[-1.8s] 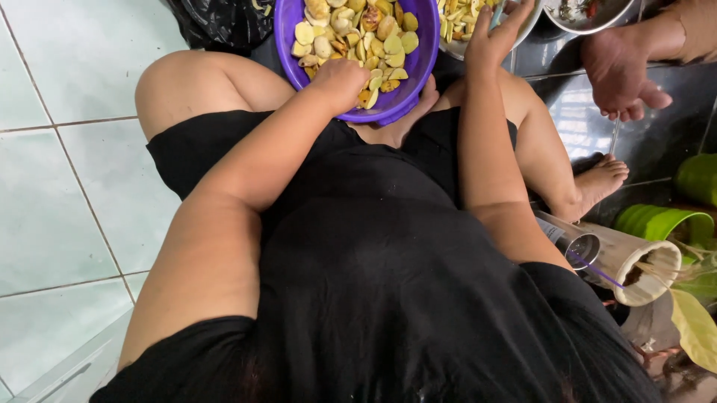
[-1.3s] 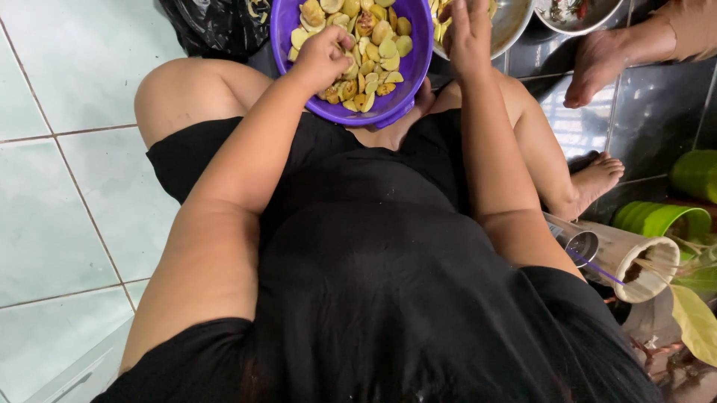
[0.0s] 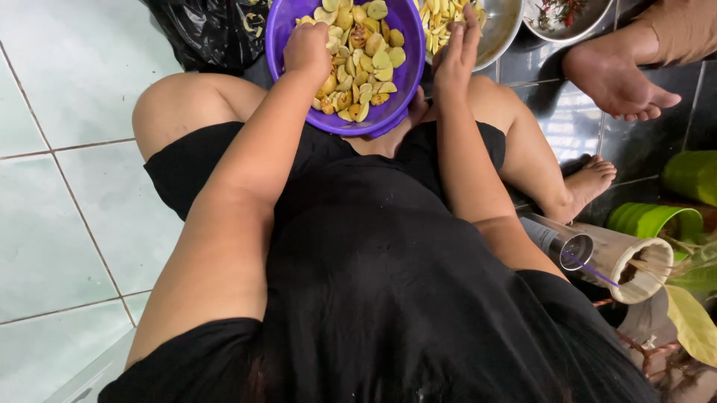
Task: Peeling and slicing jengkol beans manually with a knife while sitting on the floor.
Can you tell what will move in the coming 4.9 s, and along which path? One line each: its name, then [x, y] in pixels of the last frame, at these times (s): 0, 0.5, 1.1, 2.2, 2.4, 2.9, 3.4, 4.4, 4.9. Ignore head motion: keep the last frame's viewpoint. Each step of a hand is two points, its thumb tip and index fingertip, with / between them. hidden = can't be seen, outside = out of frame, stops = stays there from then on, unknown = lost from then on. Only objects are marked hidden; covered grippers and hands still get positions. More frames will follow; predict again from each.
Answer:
knife with teal handle: hidden [370, 40] [368, 41] [367, 44] [367, 42] [365, 34] [365, 34] [466, 22] [467, 33]
pale yellow jengkol bean: hidden [355, 33] [359, 33] [363, 38] [365, 39] [366, 40] [369, 44] hidden hidden
left hand: [318, 48]/[323, 41] [355, 31]/[350, 26] [355, 31]/[351, 32] [354, 37]/[351, 35] [356, 34]/[353, 41] [357, 37]/[351, 40] [358, 40]/[353, 47] [397, 14]/[390, 17] outside
right hand: [461, 29]/[470, 8] [381, 57]/[376, 23] [377, 58]/[371, 27] [376, 57]/[370, 24] [378, 58]/[373, 27] [377, 57]/[372, 28] [375, 55]/[373, 31] [484, 12]/[481, 7] [487, 18]/[452, 31]

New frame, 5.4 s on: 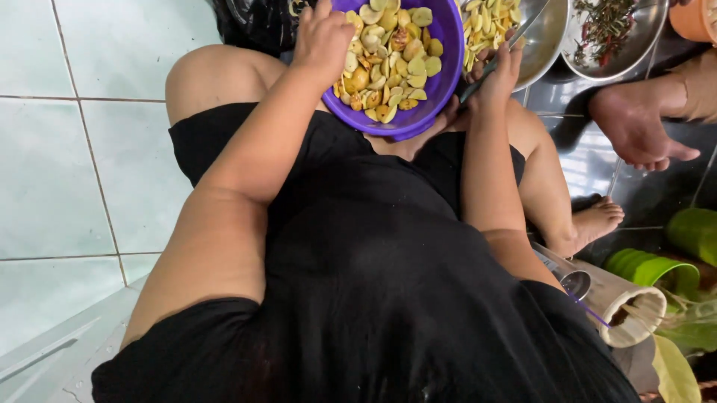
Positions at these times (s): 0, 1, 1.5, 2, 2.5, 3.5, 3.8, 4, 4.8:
knife with teal handle: [501, 53] hidden hidden [424, 71] [414, 76] [402, 73] stops
pale yellow jengkol bean: hidden hidden [380, 38] [387, 62] [391, 58] [395, 62] [397, 64] stops
left hand: [351, 35]/[352, 29] [344, 43]/[341, 43] [387, 50]/[382, 16] [387, 60]/[385, 50] [385, 61]/[383, 43] [389, 61]/[386, 55] [391, 59]/[387, 56] [391, 61]/[388, 57] [388, 65]/[386, 61]
right hand: [508, 44]/[511, 27] [487, 48]/[506, 28] [445, 67]/[445, 39] [433, 78]/[424, 57] [425, 81]/[418, 53] [407, 80]/[407, 48] [406, 79]/[407, 48] [405, 80]/[406, 49] [401, 83]/[404, 50]

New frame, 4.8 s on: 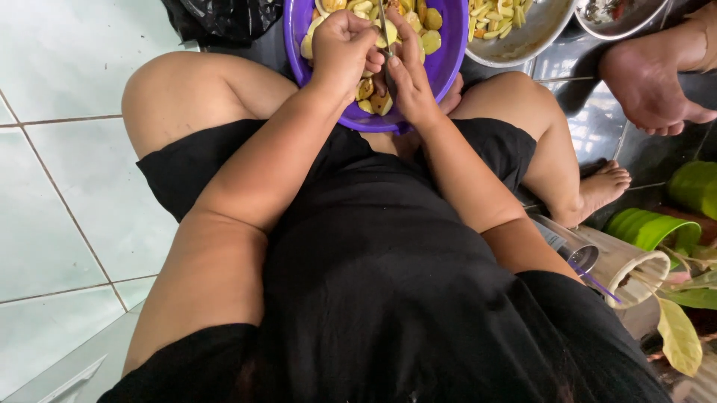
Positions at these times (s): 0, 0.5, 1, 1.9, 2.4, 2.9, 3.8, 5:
knife with teal handle: [387, 40] [385, 34] [383, 31] [405, 27] [404, 32] [393, 36] stops
pale yellow jengkol bean: [384, 35] [386, 34] [388, 36] [379, 10] [384, 19] [381, 20] [392, 38] [391, 35]
left hand: [372, 32]/[370, 27] [374, 36]/[370, 31] [377, 39]/[372, 36] [370, 14]/[365, 8] [382, 24]/[379, 16] [376, 19]/[373, 9] [375, 26]/[371, 24] [377, 35]/[372, 31]
right hand: [391, 57]/[391, 13] [392, 53]/[394, 16] [392, 51]/[398, 18] [411, 34]/[410, 0] [404, 46]/[413, 3] [401, 48]/[394, 11] [394, 50]/[389, 19] [397, 46]/[387, 21]

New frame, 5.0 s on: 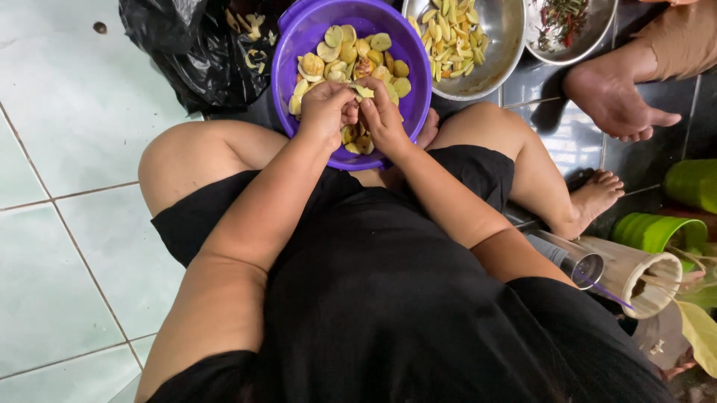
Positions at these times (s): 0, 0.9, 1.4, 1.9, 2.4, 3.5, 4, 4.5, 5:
knife with teal handle: [358, 90] [366, 96] [378, 77] [466, 56] [463, 63] [367, 87] [349, 97] stops
left hand: [351, 93]/[347, 90] [355, 93]/[351, 91] [354, 91]/[354, 83] [453, 29]/[458, 23] [355, 87]/[361, 74] [333, 80]/[341, 79] [330, 76]/[338, 68] [331, 84]/[334, 63] [332, 80]/[330, 76]
right hand: [367, 99]/[355, 81] [374, 101]/[363, 82] [390, 83]/[381, 70] [484, 53]/[457, 62] [487, 52]/[465, 31] [383, 88]/[367, 69] [359, 102]/[346, 81] [364, 98]/[354, 73] [360, 100]/[347, 77]

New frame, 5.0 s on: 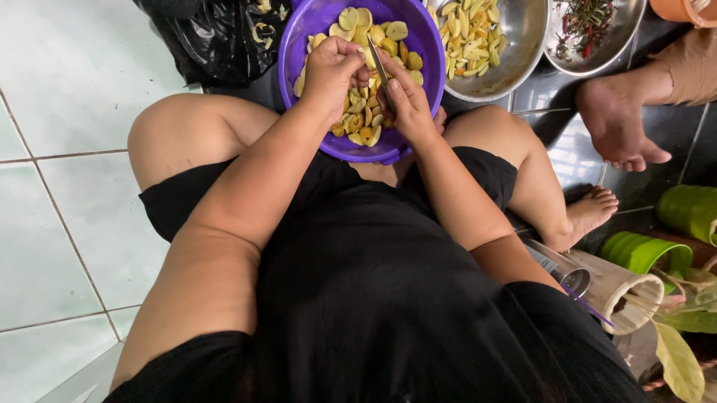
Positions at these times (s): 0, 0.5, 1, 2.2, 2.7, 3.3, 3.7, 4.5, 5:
knife with teal handle: [381, 72] [378, 72] [376, 69] [372, 69] [374, 66] [440, 38] [470, 64] [482, 62] [478, 69]
pale yellow jengkol bean: [369, 58] [369, 62] [371, 66] [374, 69] [375, 71] hidden hidden hidden hidden
left hand: [362, 56]/[360, 51] [361, 58]/[358, 56] [361, 62]/[357, 58] [362, 67]/[358, 66] [365, 67]/[363, 66] [391, 45]/[392, 49] [393, 130]/[392, 129] [388, 158]/[385, 154] [400, 171]/[395, 170]
right hand: [390, 81]/[378, 55] [385, 82]/[378, 55] [382, 79]/[377, 55] [379, 81]/[377, 58] [381, 79]/[378, 60] [448, 39]/[447, 32] [505, 33]/[461, 45] [504, 47]/[490, 34] [502, 58]/[503, 46]

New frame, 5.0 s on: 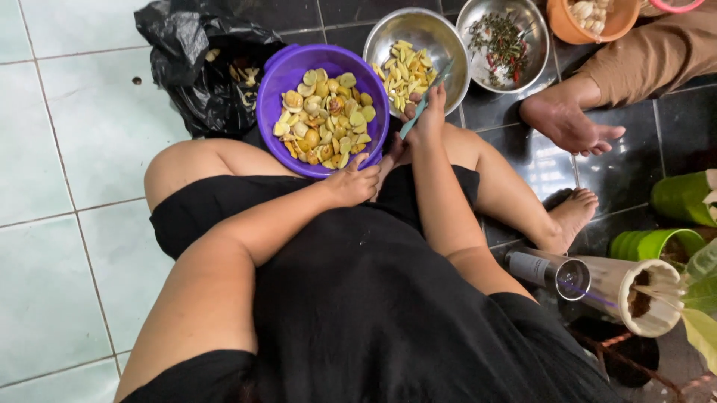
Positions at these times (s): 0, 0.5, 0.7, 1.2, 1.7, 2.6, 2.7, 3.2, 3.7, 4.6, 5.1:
knife with teal handle: [426, 100] [439, 103] [434, 84] [407, 104] [413, 98] [347, 116] stops
left hand: [377, 188]/[373, 188] [409, 102]/[402, 67] [337, 101]/[335, 87] [299, 91]/[301, 81] [318, 120]/[315, 113] [339, 111]/[334, 110] [339, 110]/[337, 112] [337, 110]/[337, 113] [338, 110]/[337, 114] [340, 119]/[342, 120] [339, 114]/[347, 119]
right hand: [440, 86]/[440, 80] [446, 94]/[452, 88] [435, 83]/[446, 70] [397, 101]/[406, 80] [402, 96]/[414, 74] [355, 122]/[353, 98] [355, 123]/[353, 99] [354, 122]/[351, 99] [356, 122]/[352, 100] [355, 125]/[351, 106] [353, 121]/[350, 98]

